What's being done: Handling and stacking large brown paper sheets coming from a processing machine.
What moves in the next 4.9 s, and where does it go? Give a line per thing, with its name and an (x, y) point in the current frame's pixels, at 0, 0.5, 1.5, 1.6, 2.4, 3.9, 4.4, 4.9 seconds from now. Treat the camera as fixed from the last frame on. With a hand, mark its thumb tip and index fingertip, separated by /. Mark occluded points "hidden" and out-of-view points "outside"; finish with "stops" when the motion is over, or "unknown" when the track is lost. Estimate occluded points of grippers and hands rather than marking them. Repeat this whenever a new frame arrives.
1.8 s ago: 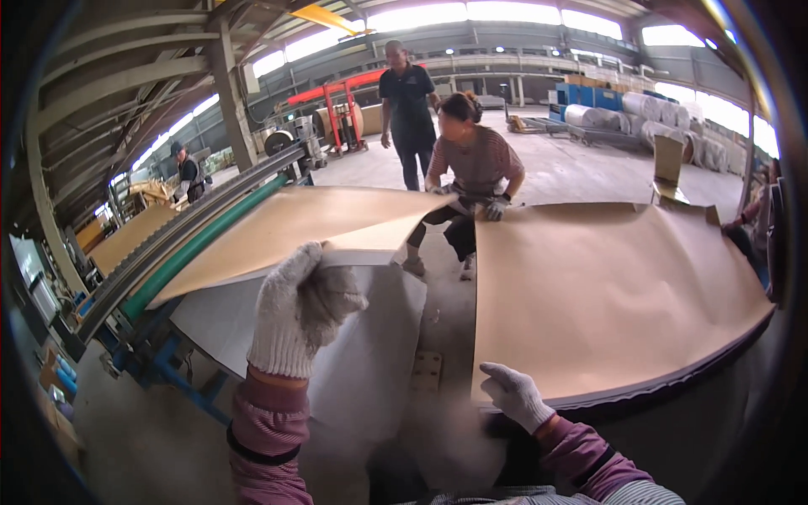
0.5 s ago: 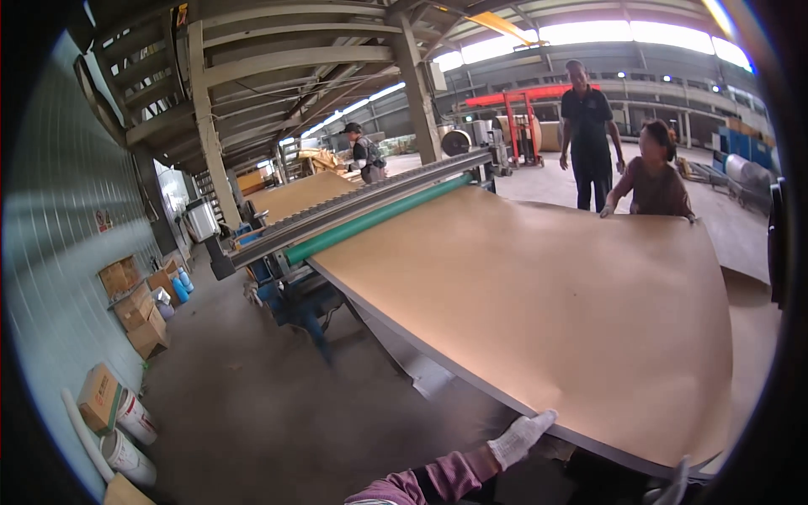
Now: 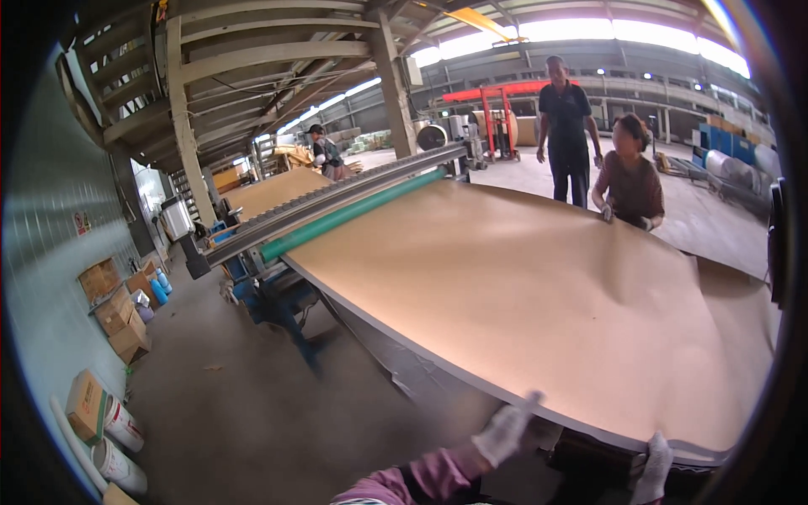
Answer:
large brown paper sheet: (530, 297) (582, 300) (667, 339) (669, 341) (682, 375) (693, 362) stops
large brown paper sheet: hidden hidden hidden hidden hidden (410, 272) (412, 279) (461, 246)
left hand: (539, 390)/(554, 401) (454, 348)/(464, 351) (395, 332)/(391, 332) (405, 340)/(403, 339) (538, 432)/(538, 427) (454, 393)/(444, 402) (406, 378)/(408, 376) (459, 353)/(468, 363)

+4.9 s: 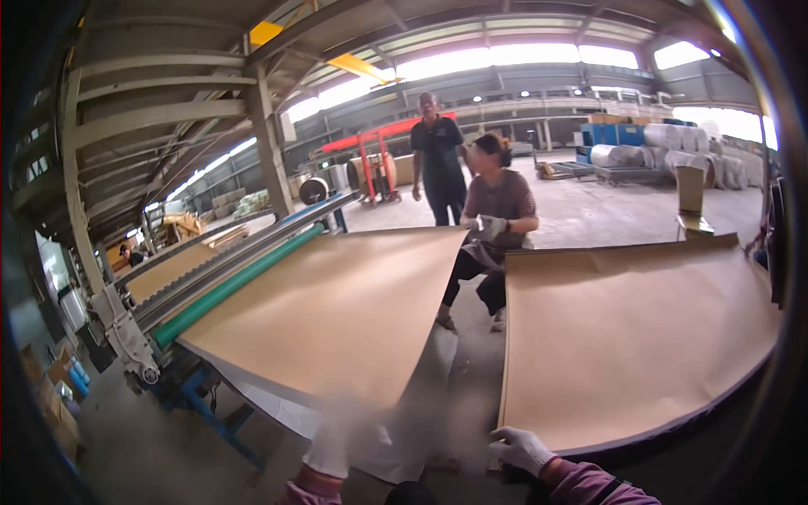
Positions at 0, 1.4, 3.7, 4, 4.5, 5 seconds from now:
large brown paper sheet: (341, 303) (434, 340) (473, 334) (527, 338) (614, 356) (624, 354)
left hand: (360, 410)/(372, 417) (467, 446)/(475, 455) (342, 411)/(339, 404) (324, 400)/(322, 398) (535, 442)/(545, 442) (522, 448)/(526, 456)
right hand: (492, 448)/(494, 439) (547, 468)/(530, 462) (729, 341)/(729, 350) (720, 343)/(723, 353) (687, 418)/(682, 416) (704, 409)/(701, 413)

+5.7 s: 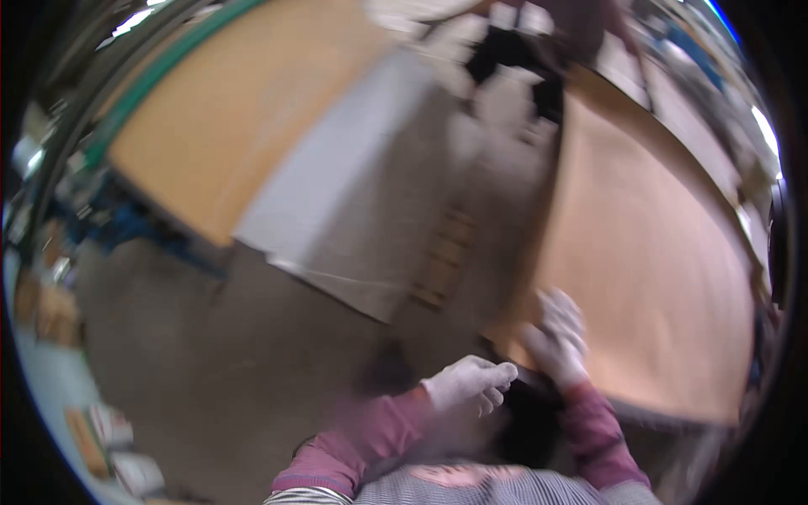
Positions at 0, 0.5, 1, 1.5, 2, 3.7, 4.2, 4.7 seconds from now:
large brown paper sheet: (240, 114) (271, 118) (234, 40) (297, 100) (495, 112) (713, 252) (467, 107) (533, 134)
left hand: (499, 356)/(498, 369) (256, 259)/(259, 258) (262, 288)/(298, 307) (455, 350)/(473, 359) (329, 284)/(357, 285) (467, 391)/(472, 361) (202, 198)/(214, 198) (254, 202)/(254, 202)
right hand: (532, 331)/(547, 300) (555, 335)/(565, 300) (546, 332)/(567, 297) (482, 381)/(454, 365) (606, 440)/(594, 431) (647, 422)/(631, 431) unknown

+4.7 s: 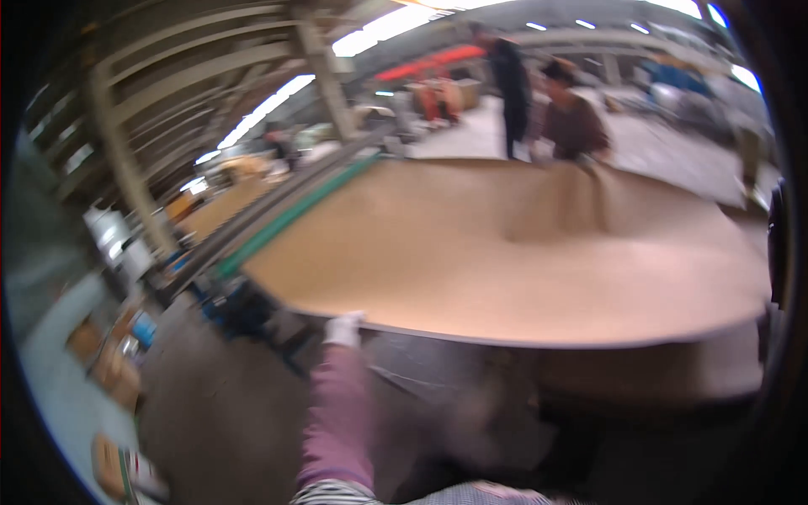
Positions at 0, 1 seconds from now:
large brown paper sheet: (505, 252) (646, 292)
left hand: (360, 313)/(358, 316) (528, 371)/(536, 371)

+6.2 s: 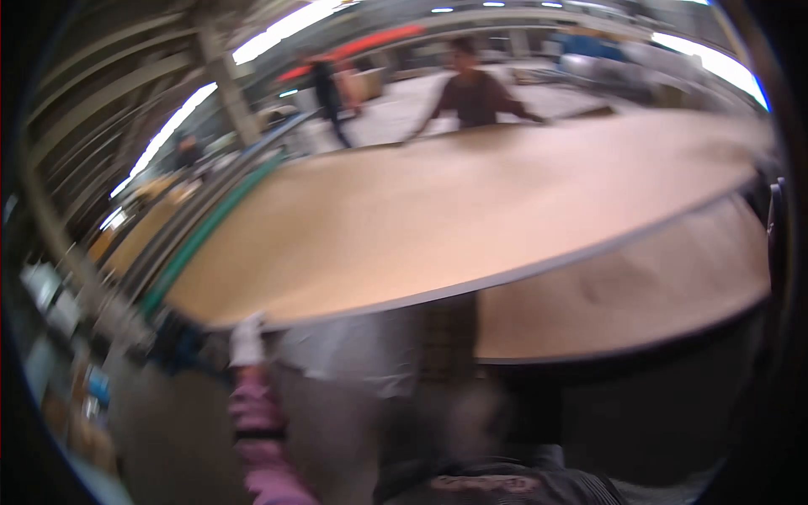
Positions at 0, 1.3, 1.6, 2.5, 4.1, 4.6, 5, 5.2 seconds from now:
large brown paper sheet: (442, 215) (553, 219) (589, 222) (577, 239) (579, 229) stops
large brown paper sheet: hidden hidden hidden (260, 232) (277, 242) (293, 227) (378, 226) (414, 233)
left hand: (249, 315)/(255, 316) (319, 329)/(323, 331) (479, 328)/(488, 326) (503, 344)/(510, 358) (315, 344)/(318, 325) (402, 308)/(404, 296) (494, 331)/(489, 296) (523, 353)/(531, 364)

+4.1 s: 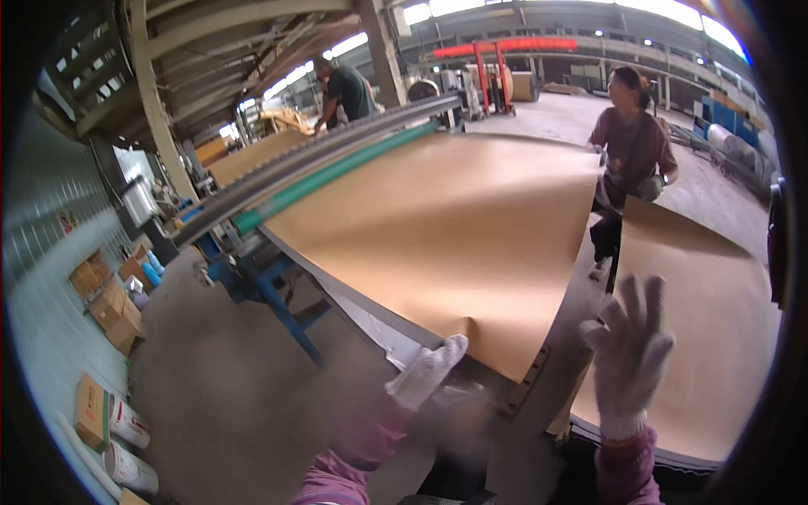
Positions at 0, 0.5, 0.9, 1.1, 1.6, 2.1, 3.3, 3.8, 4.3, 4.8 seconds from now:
large brown paper sheet: (448, 234) (487, 233) (590, 282) (617, 304) (641, 332) (570, 294) (628, 290) (665, 282) (729, 342) (724, 354)
left hand: (443, 358)/(457, 340) (568, 372)/(570, 358) (631, 431)/(643, 395) (629, 454)/(622, 463) (498, 372)/(505, 377) (603, 433)/(609, 445) (360, 267)/(360, 267) (350, 264)/(353, 266) (445, 322)/(447, 322) (559, 398)/(564, 400)
right hand: (657, 344)/(637, 285) (638, 315)/(623, 284) (659, 445)/(643, 442) (666, 446)/(654, 446) (706, 461)/(703, 458) (645, 445)/(618, 447) unknown

